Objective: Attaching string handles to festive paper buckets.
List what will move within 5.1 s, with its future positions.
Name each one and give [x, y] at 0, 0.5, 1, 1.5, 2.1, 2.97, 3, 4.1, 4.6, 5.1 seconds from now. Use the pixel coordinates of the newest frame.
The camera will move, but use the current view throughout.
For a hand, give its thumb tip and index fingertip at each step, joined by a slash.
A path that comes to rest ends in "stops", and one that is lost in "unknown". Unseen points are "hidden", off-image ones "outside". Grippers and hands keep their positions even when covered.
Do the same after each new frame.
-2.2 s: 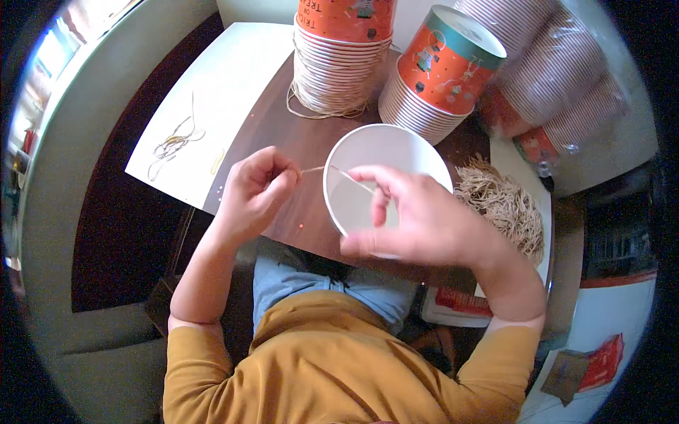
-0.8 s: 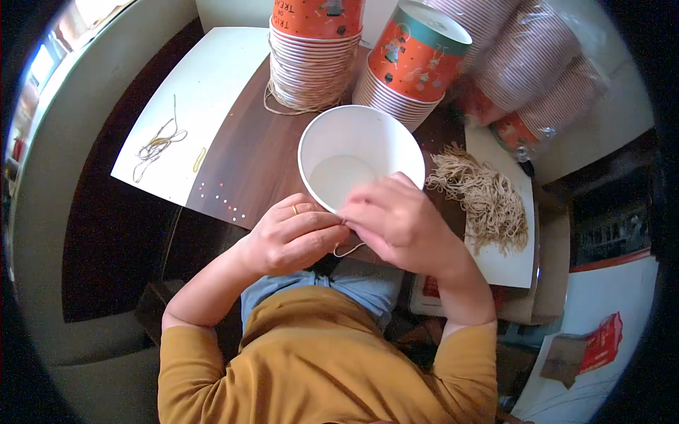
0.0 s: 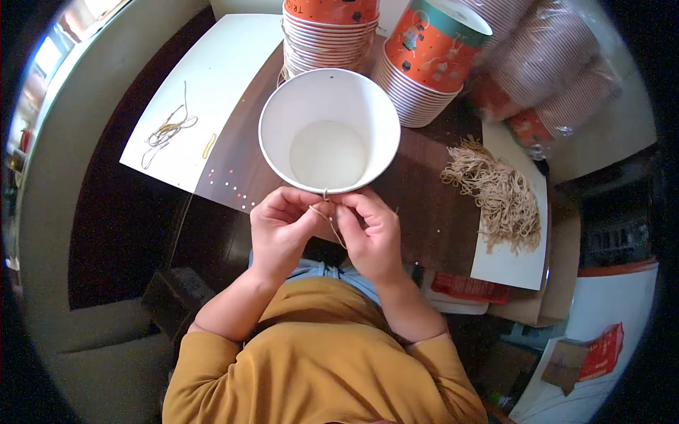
orange festive paper bucket: [330, 132] [296, 133] [303, 130] [284, 133] [291, 127] [306, 134] [308, 134] [411, 164] [411, 164] [414, 157]
beige string handle: [332, 223] [325, 219] [319, 206] [314, 221] [320, 227] [312, 227] [308, 227] [372, 108] [432, 146] [412, 137]
left hand: [318, 205]/[315, 199] [307, 202]/[306, 194] [314, 208]/[313, 201] [302, 212]/[299, 202] [293, 212]/[291, 206] [297, 254]/[283, 257] [271, 246]/[258, 248] [391, 131]/[382, 124] [356, 108]/[359, 104] [369, 108]/[374, 107]
right hand: [339, 207]/[335, 194] [331, 195]/[319, 185] [329, 190]/[316, 189] [313, 190]/[299, 189] [318, 187]/[306, 182] [338, 197]/[336, 189] [347, 195]/[345, 188] [375, 102]/[372, 88] [405, 117]/[407, 121] [394, 112]/[398, 117]

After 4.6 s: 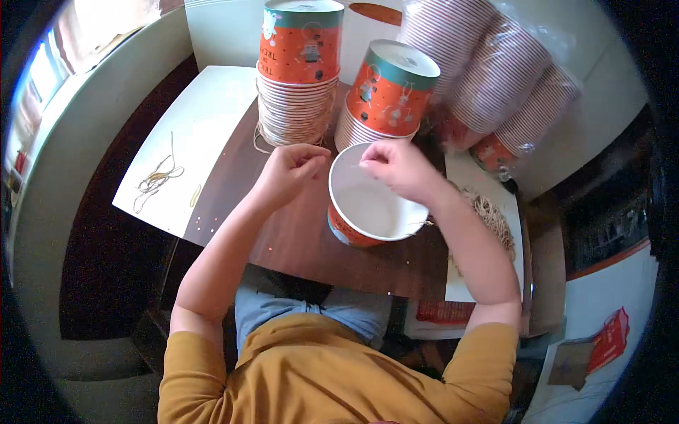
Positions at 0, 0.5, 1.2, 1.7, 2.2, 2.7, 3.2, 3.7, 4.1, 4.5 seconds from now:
orange festive paper bucket: [373, 198] [371, 198] [370, 200] [378, 219] [377, 220] [378, 219] [377, 219] [375, 233] [364, 239] [365, 230]
beige string handle: [387, 185] [372, 179] [370, 181] [371, 217] [369, 221] [368, 220] [366, 217] [338, 220] [316, 213] [317, 223]
left hand: [318, 159]/[322, 155] [330, 158]/[336, 156] [333, 163]/[340, 159] [324, 200]/[331, 196] [319, 201]/[323, 194] [321, 198]/[325, 191] [316, 194]/[318, 193] [320, 204]/[328, 209] [316, 231]/[320, 233] [307, 231]/[310, 232]
right hand: [362, 163]/[364, 166] [353, 159]/[358, 163] [352, 157]/[358, 163] [344, 193]/[344, 199] [342, 195]/[342, 198] [338, 194]/[338, 199] [335, 194]/[336, 199] [338, 230]/[345, 222] [336, 190]/[342, 179] [325, 245]/[325, 234]

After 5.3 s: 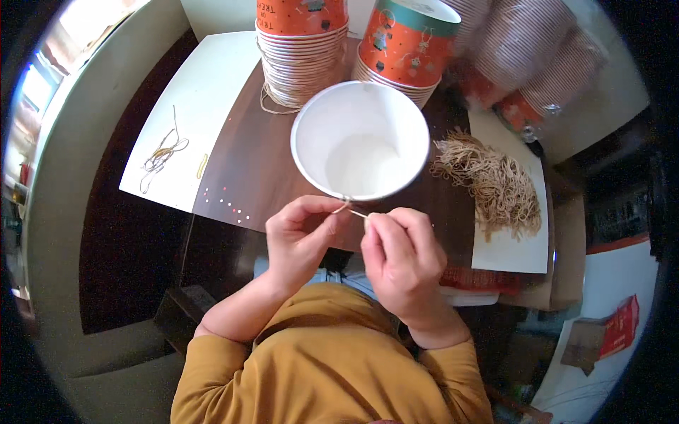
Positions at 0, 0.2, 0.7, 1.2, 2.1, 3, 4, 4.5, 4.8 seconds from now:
orange festive paper bucket: [361, 142] [331, 144] [283, 135] [279, 129] [311, 134] [288, 132] [294, 126] [294, 140] [299, 142]
beige string handle: [355, 211] [329, 198] [282, 145] [278, 148] [306, 136] [281, 141] [285, 130] [279, 144] [286, 136]
left hand: [339, 216]/[339, 205] [320, 213]/[323, 207] [273, 200]/[274, 194] [263, 203]/[265, 196] [285, 202]/[287, 190] [274, 194]/[271, 186] [275, 190]/[273, 186] [271, 195]/[273, 192] [248, 199]/[261, 197]
right hand: [368, 229]/[373, 218] [348, 223]/[353, 213] [300, 204]/[294, 197] [290, 192]/[274, 190] [305, 190]/[291, 184] [311, 197]/[318, 181] [309, 194]/[305, 182] [294, 198]/[296, 191] [304, 213]/[308, 198]

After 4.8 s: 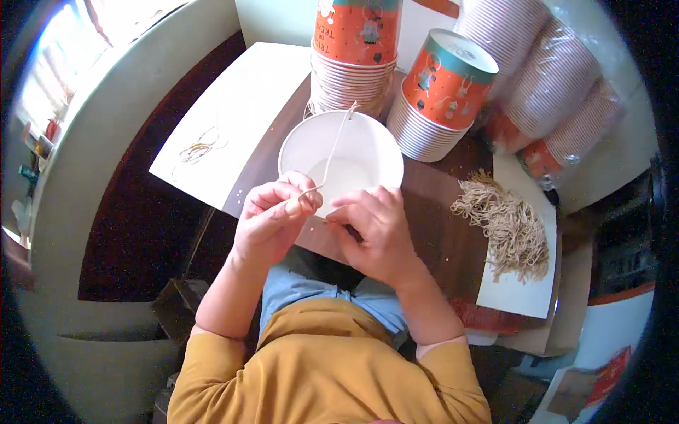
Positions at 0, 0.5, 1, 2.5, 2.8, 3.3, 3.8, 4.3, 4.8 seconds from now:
orange festive paper bucket: [341, 164] [340, 158] outside [363, 32] stops
orange festive paper bucket: [449, 79] [449, 79] [449, 79] [477, 112] [411, 166] [377, 171] stops
beige string handle: [332, 157] [357, 174] [358, 34] hidden hidden hidden hidden hidden hidden
beige string handle: hidden hidden hidden hidden hidden hidden [470, 196] [443, 200] [436, 125]
left hand: [289, 207]/[301, 207] [239, 151]/[260, 136] outside [424, 192]/[410, 110] [368, 197]/[372, 187] [325, 200]/[340, 182] [433, 226]/[433, 203] [409, 215]/[408, 211] [317, 67]/[333, 70]
right hand: [332, 228]/[338, 215] [393, 130]/[393, 117] outside [528, 189]/[528, 185] [435, 233]/[438, 223] [480, 211]/[482, 212] [469, 186]/[455, 184] [423, 212]/[413, 208] [490, 198]/[490, 189]

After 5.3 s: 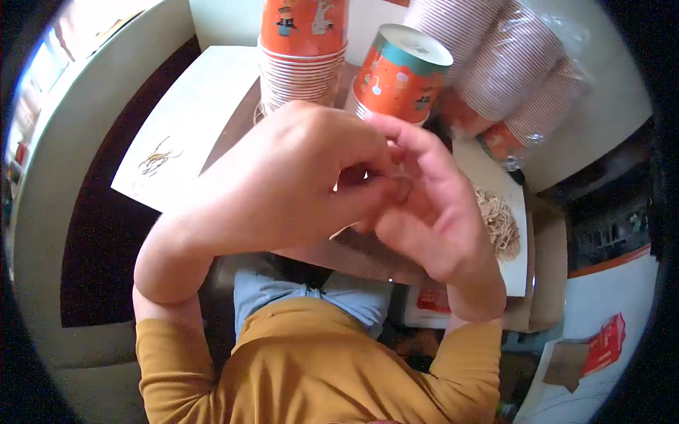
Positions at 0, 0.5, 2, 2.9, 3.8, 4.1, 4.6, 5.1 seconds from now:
orange festive paper bucket: [345, 182] [345, 182] [329, 182] [316, 187] [337, 213] [336, 214] [336, 214] [329, 207]
beige string handle: [398, 185] [353, 219] [367, 188] [327, 230] [331, 203] [338, 208] [368, 206] [299, 219]
left hand: [370, 185]/[366, 179] [338, 189]/[334, 181] [271, 196]/[275, 172] [257, 179]/[255, 158] [287, 229]/[272, 191] [268, 223]/[270, 202] [269, 221]/[272, 208] [254, 222]/[255, 223]
right hand: [389, 222]/[377, 125] [355, 183]/[358, 173] [376, 195]/[379, 191] [336, 234]/[340, 228] [305, 209]/[312, 212] [292, 206]/[297, 213] [283, 207]/[290, 216] [296, 268]/[305, 203]

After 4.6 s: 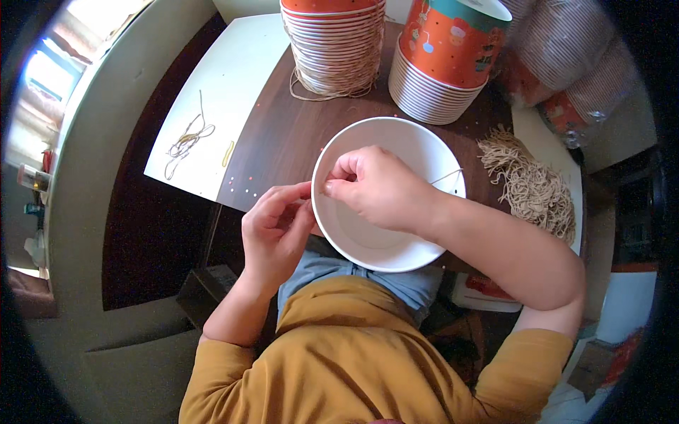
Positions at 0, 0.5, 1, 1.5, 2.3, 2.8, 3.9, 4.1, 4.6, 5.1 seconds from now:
orange festive paper bucket: [387, 195] [380, 186] [350, 144] [348, 140] [350, 148] [347, 148] [290, 137] stops
beige string handle: [424, 184] [343, 201] [358, 191] [387, 223] [356, 236] [351, 241] [333, 222] [321, 225] [318, 222] [323, 231]
left hand: [310, 202]/[312, 188] [291, 204]/[292, 205] [298, 205]/[312, 207] [353, 232]/[358, 216] [342, 240]/[346, 229] [340, 240]/[344, 230] [298, 201]/[290, 200] [294, 202]/[288, 199] [301, 211]/[296, 201] [300, 209]/[296, 202]
right hand: [325, 186]/[333, 195] [337, 264]/[350, 182] [388, 199]/[396, 188] [356, 262]/[353, 256] [365, 244]/[359, 210] [368, 239]/[355, 211] [317, 202]/[306, 200] [316, 201]/[304, 194] [320, 198]/[306, 192] [315, 205]/[305, 198]

